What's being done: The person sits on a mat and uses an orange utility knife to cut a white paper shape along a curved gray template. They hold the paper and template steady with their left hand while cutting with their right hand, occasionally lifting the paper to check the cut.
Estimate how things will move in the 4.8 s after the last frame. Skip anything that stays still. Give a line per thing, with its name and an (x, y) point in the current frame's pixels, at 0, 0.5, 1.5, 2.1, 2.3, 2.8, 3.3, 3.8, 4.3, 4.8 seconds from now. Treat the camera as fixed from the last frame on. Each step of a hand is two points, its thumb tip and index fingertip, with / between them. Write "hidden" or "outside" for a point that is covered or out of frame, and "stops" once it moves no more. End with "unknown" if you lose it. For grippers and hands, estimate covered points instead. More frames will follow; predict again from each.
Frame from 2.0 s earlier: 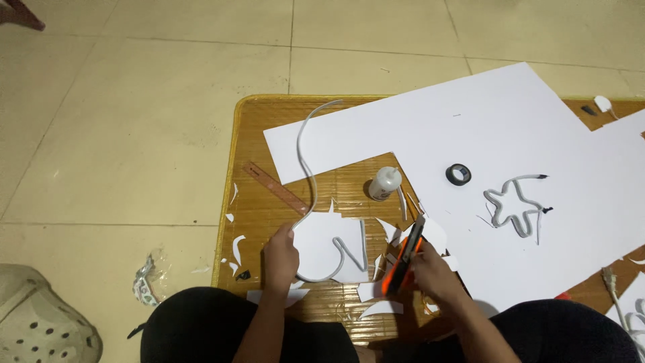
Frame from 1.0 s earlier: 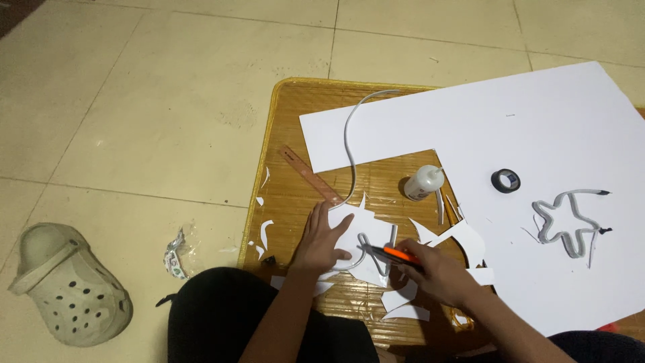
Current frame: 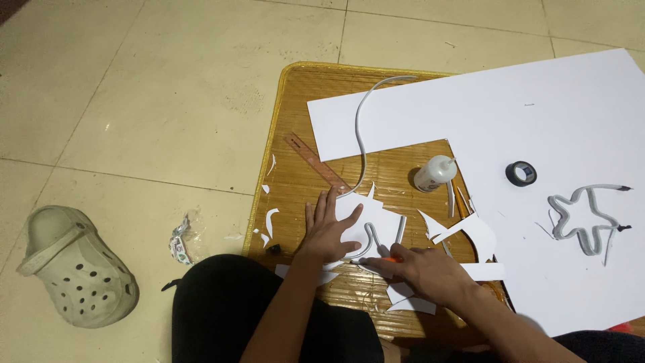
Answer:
right hand: (408, 274)/(363, 256) (410, 267)/(360, 254) (407, 261)/(368, 258) (406, 259)/(369, 259) (405, 257)/(367, 256) (407, 259)/(368, 257) (408, 260)/(372, 259) stops

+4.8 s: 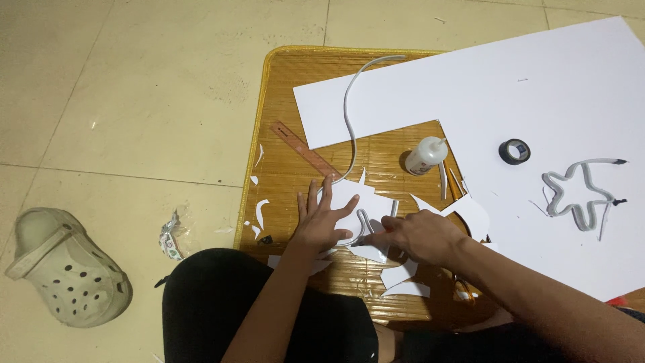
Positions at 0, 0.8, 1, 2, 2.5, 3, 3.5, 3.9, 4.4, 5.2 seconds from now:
orange utility knife: (385, 235) (382, 235) (382, 236) (381, 235) (383, 233) (385, 230) (387, 235) (381, 252) (379, 261) (390, 281)
right hand: (404, 241)/(371, 243) (405, 236)/(375, 243) (407, 235)/(381, 244) (404, 232)/(374, 240) (406, 232)/(377, 239) (405, 230)/(377, 237) (410, 239)/(377, 239) (389, 276)/(381, 242) (383, 281)/(381, 249) (390, 295)/(386, 270)

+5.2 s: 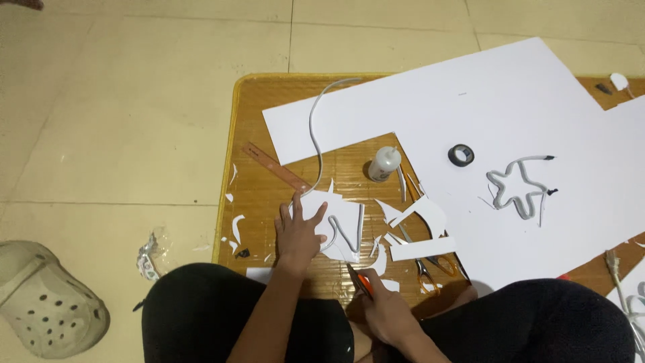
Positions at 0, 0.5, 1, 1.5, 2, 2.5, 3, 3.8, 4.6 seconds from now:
orange utility knife: (364, 284) (397, 219) (386, 220) (404, 224) (404, 224) (404, 224) (397, 224) (385, 224) (347, 247)
white paper shape with curved gray strip: (329, 224) (333, 223) (339, 224) (340, 213) (347, 213) (345, 210) (338, 222) (319, 218) (312, 218)
small white paper offcut: hidden hidden hidden hidden (381, 225) (384, 227) (375, 269) (375, 269) hidden
left hand: (322, 237)/(324, 205) (311, 222)/(298, 205) (302, 221)/(280, 213) (311, 228)/(311, 223) (315, 226)/(317, 221) (314, 225)/(317, 217) (310, 227)/(304, 218) (301, 215)/(283, 195) (319, 229)/(313, 201)
right hand: (366, 298)/(360, 275) (394, 235)/(409, 211) (376, 251)/(380, 246) (378, 233)/(368, 249) (377, 226)/(367, 233) (382, 228)/(373, 230) (386, 244)/(398, 234) (381, 223)/(381, 206) (345, 252)/(340, 232)

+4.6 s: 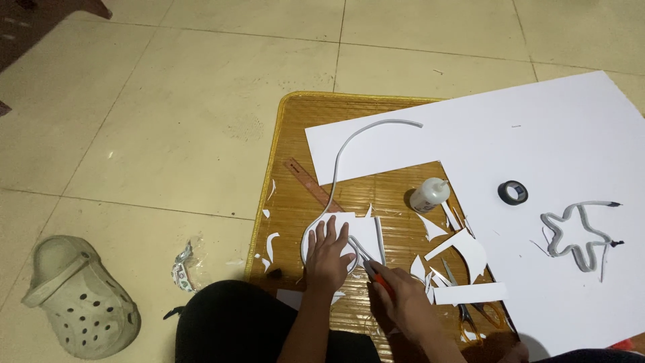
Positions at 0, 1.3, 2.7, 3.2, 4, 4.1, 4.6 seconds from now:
right hand: (378, 287)/(374, 264) (385, 287)/(386, 276) (388, 292)/(375, 261) stops

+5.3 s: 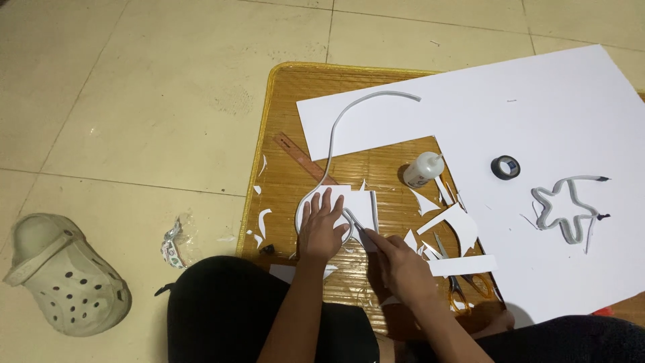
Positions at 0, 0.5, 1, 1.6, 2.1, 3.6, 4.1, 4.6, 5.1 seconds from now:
right hand: (381, 256)/(370, 229) (385, 263)/(370, 232) (384, 261)/(371, 235) (389, 262)/(375, 236) (389, 276)/(376, 237) stops

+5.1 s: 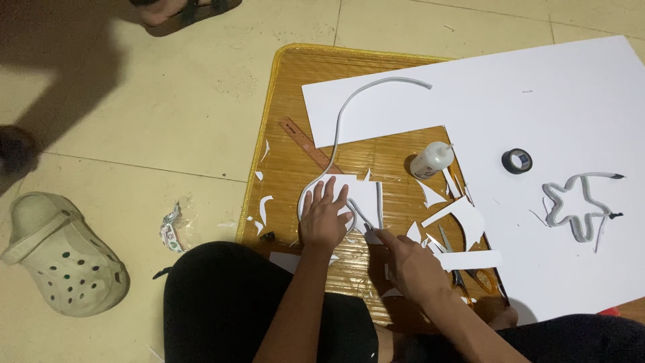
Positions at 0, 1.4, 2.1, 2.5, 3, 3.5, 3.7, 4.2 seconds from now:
orange utility knife: (375, 235) (390, 250) (417, 261) (451, 250) (447, 245) stops
left hand: (348, 216)/(346, 191) (347, 214)/(345, 190) (344, 214)/(341, 186) (318, 206)/(299, 186) (312, 202)/(295, 197) (312, 200)/(320, 209) (312, 198)/(320, 209) (323, 202)/(309, 196)
right hand: (394, 263)/(379, 233) (406, 274)/(393, 248) (420, 277)/(410, 249) (405, 242)/(413, 227) (390, 232)/(395, 235) (398, 227)/(391, 225) (395, 228)/(389, 225) (413, 240)/(433, 219)

